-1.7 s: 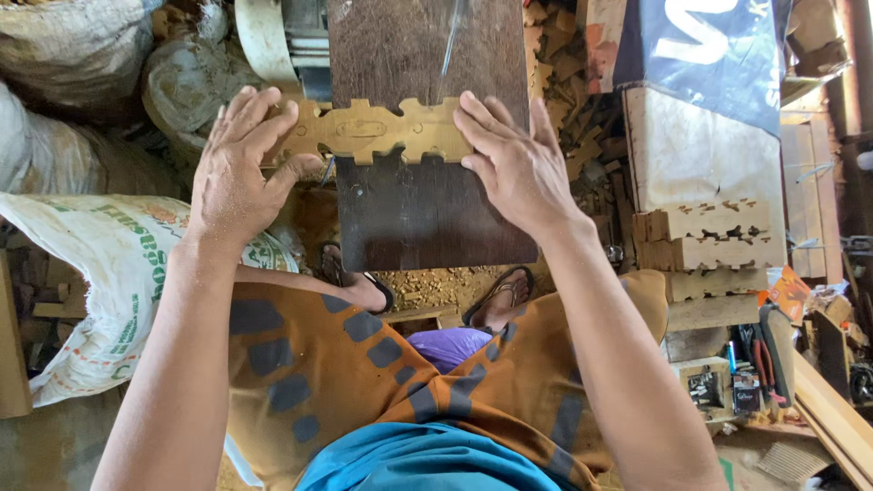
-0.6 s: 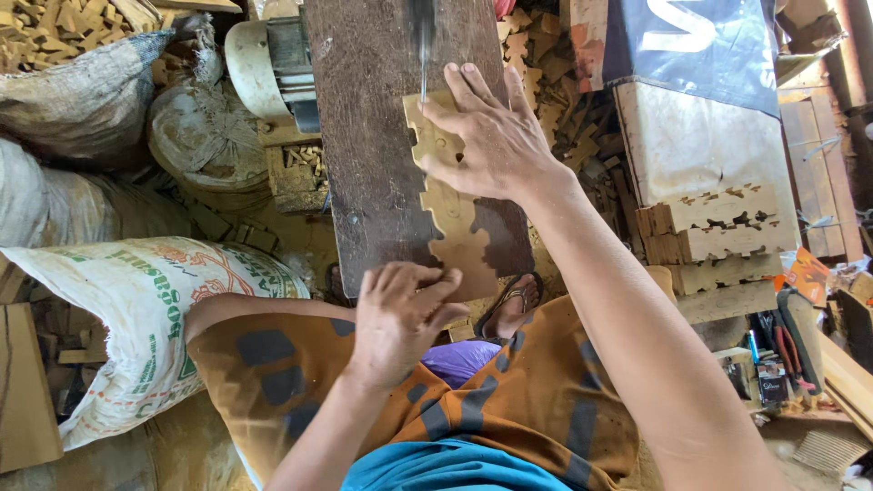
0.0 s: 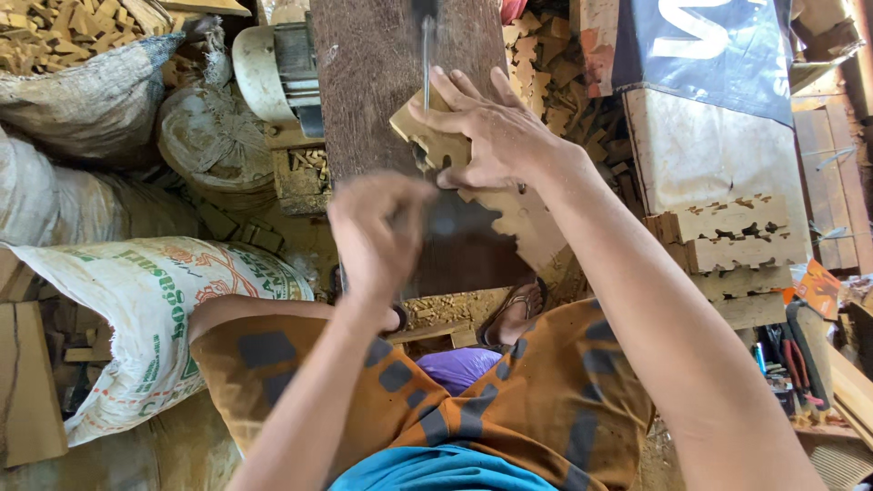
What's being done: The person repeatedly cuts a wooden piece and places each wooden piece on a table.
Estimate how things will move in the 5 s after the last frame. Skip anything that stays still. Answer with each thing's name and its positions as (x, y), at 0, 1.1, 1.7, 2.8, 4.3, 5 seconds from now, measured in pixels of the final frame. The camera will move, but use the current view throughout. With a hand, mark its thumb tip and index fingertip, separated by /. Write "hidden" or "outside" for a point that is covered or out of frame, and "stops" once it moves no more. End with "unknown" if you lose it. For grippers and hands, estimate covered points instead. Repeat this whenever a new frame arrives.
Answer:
notched wooden piece: (484, 184) (487, 121) (510, 208) (487, 149) (444, 71) (435, 71)
left hand: (409, 182)/(433, 197) (398, 124)/(385, 136) (355, 201)/(335, 183) (422, 190)/(385, 132) (390, 105)/(381, 81) (422, 107)/(375, 36)
right hand: (442, 187)/(410, 104) (452, 141)/(430, 92) (476, 227)/(464, 198) (462, 174)/(445, 135) (437, 187)/(420, 110) (399, 167)/(465, 118)

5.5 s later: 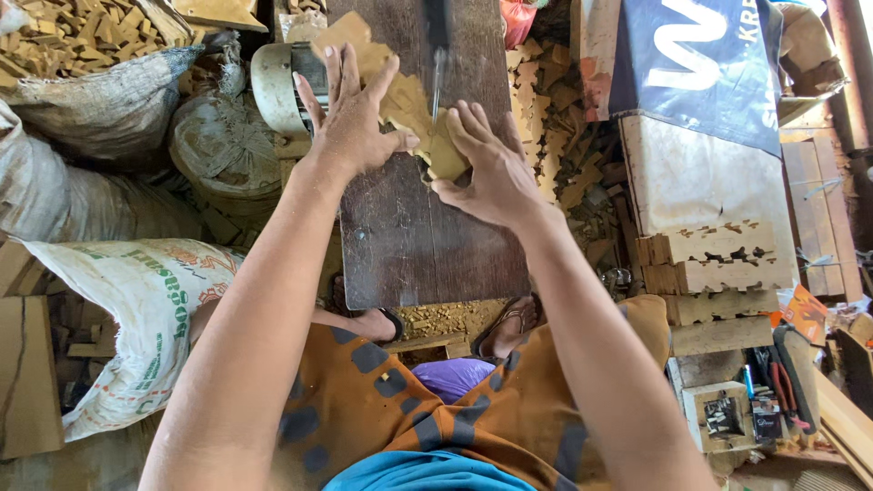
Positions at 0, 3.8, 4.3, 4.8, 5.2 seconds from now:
wooden plank with traced pattern: (720, 337) (727, 336) (746, 363) (777, 334) (518, 257)
right hand: (432, 185)/(449, 107) (658, 347)/(677, 350) (729, 391)/(730, 401) (794, 407)/(800, 406) (607, 252)/(600, 253)

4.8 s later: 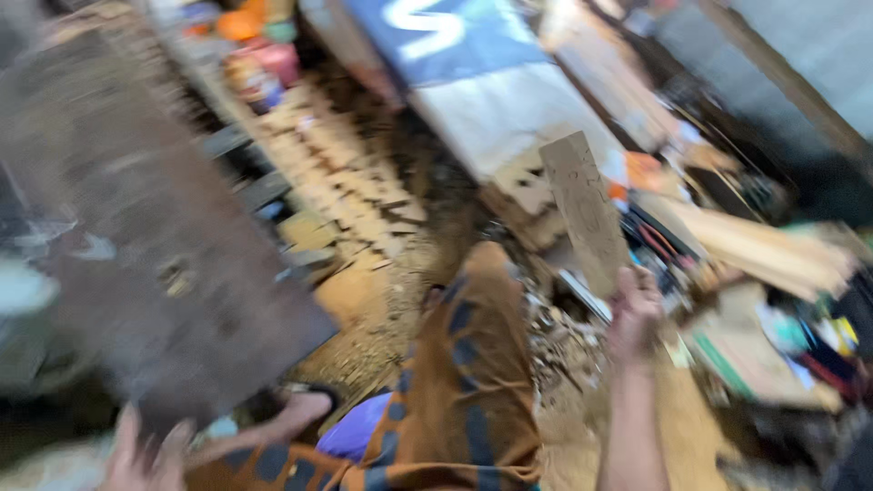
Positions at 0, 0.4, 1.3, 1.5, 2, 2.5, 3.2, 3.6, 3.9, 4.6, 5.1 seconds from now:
wooden plank with traced pattern: (587, 218) (312, 292) (215, 281) (217, 272) (211, 260) (210, 256) (201, 246) (197, 236) (180, 223) (142, 212) (131, 209)
left hand: (182, 422)/(140, 399) (194, 424)/(89, 374) (179, 358)/(112, 313) (177, 346)/(120, 305) (168, 330)/(108, 293) (168, 331)/(116, 293) (184, 322)/(123, 297) (193, 330)/(137, 300) (218, 324)/(153, 298) (100, 287)/(97, 269) (101, 266)/(119, 236)
right hand: (625, 271)/(630, 267) (383, 247)/(381, 251) (225, 325)/(189, 268) (222, 319)/(186, 262) (215, 308)/(183, 250) (218, 303)/(179, 248) (179, 321)/(169, 238) (160, 325)/(164, 224) (178, 318)/(146, 225) (211, 305)/(123, 230) (211, 297)/(130, 232)

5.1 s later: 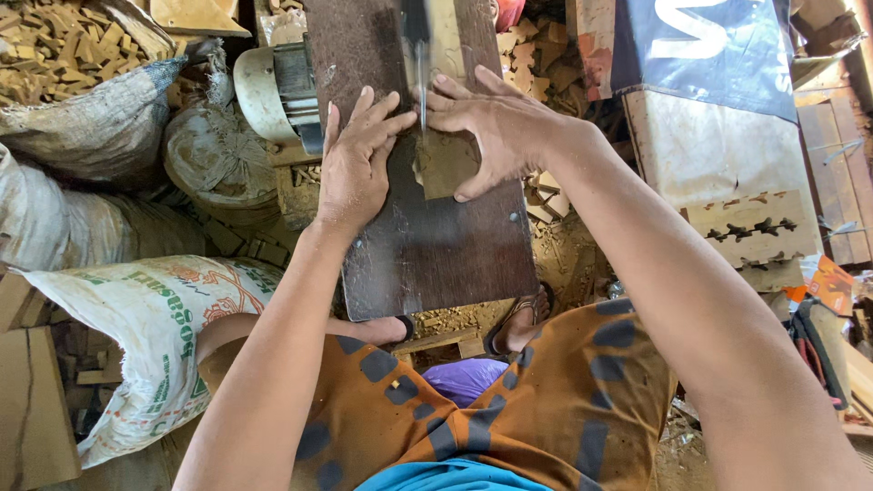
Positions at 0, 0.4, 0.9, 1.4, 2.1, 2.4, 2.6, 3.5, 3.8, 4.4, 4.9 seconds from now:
wooden plank with traced pattern: (439, 95) (433, 92) (431, 92) (409, 84) (361, 104) (352, 113) (348, 113) (595, 254) (525, 243) (361, 218) (357, 203)
left hand: (388, 134)/(414, 115) (368, 150)/(421, 126) (374, 151)/(422, 124) (400, 149)/(415, 130) (412, 145)/(405, 144) (405, 147)/(406, 151) (401, 142)/(402, 150) (212, 362)/(208, 358) (223, 475)/(213, 458) (331, 259)/(282, 192) (321, 235)/(276, 175)
right hand: (456, 207)/(418, 114) (463, 188)/(435, 120) (413, 186)/(458, 138) (423, 184)/(451, 125) (445, 173)/(428, 103) (445, 174)/(417, 107) (444, 164)/(413, 101) (649, 333)/(660, 285) unknown

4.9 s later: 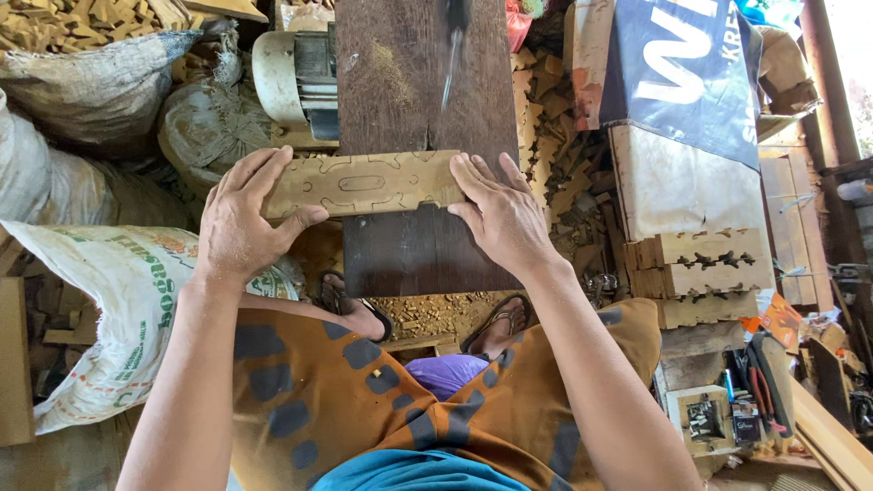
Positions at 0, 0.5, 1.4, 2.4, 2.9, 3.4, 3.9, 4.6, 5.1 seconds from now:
wooden plank with traced pattern: (363, 184) (361, 185) (377, 203) (457, 221) (463, 218) (461, 211) (466, 206) (481, 193) (500, 178)
left hand: (325, 210)/(288, 148) (327, 210)/(288, 151) (330, 257)/(299, 194) (457, 323)/(442, 282) (471, 317)/(455, 277) (467, 310)/(453, 275) (477, 305)/(461, 270) (444, 222)/(436, 205) (423, 135)/(423, 138)
right hand: (448, 205)/(453, 157) (447, 203)/(451, 155) (497, 184)/(452, 139) (491, 158)/(439, 122) (491, 153)/(437, 119) (492, 148)/(436, 115) (429, 191)/(433, 111) (444, 207)/(423, 102) (460, 193)/(443, 113)

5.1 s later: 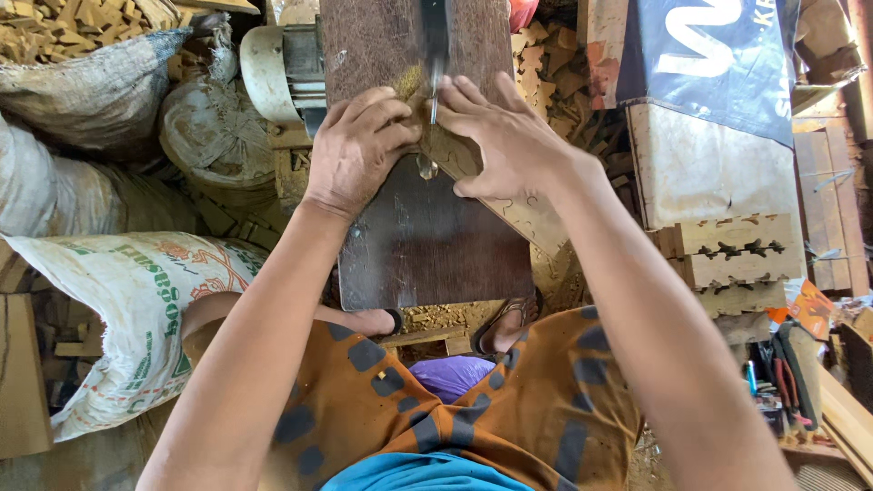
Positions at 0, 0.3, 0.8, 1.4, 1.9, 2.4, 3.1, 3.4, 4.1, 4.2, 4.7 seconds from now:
wooden plank with traced pattern: (498, 177) (495, 151) (491, 134) (528, 205) (505, 222) (497, 186) (494, 171) (493, 165) (489, 125) (484, 116) (459, 92)
small wood offcut: hidden hidden (422, 145) (311, 196) hidden hidden hidden hidden hidden hidden hidden
left hand: (413, 134)/(413, 137) (413, 134)/(409, 140) (408, 133)/(407, 142) (319, 200)/(308, 194) (208, 425)/(203, 444) (425, 236)/(391, 148) (425, 204)/(403, 138) (426, 204)/(402, 139) (420, 208)/(407, 162) (434, 212)/(409, 168) (400, 128)/(383, 101)
right hand: (455, 196)/(434, 110) (466, 173)/(469, 122) (465, 162)/(461, 114) (501, 221)/(512, 177) (483, 253)/(484, 210) (470, 222)/(462, 176) (469, 205)/(458, 157) (475, 199)/(460, 152) (416, 199)/(456, 119) (422, 198)/(452, 118) (455, 206)/(437, 117)

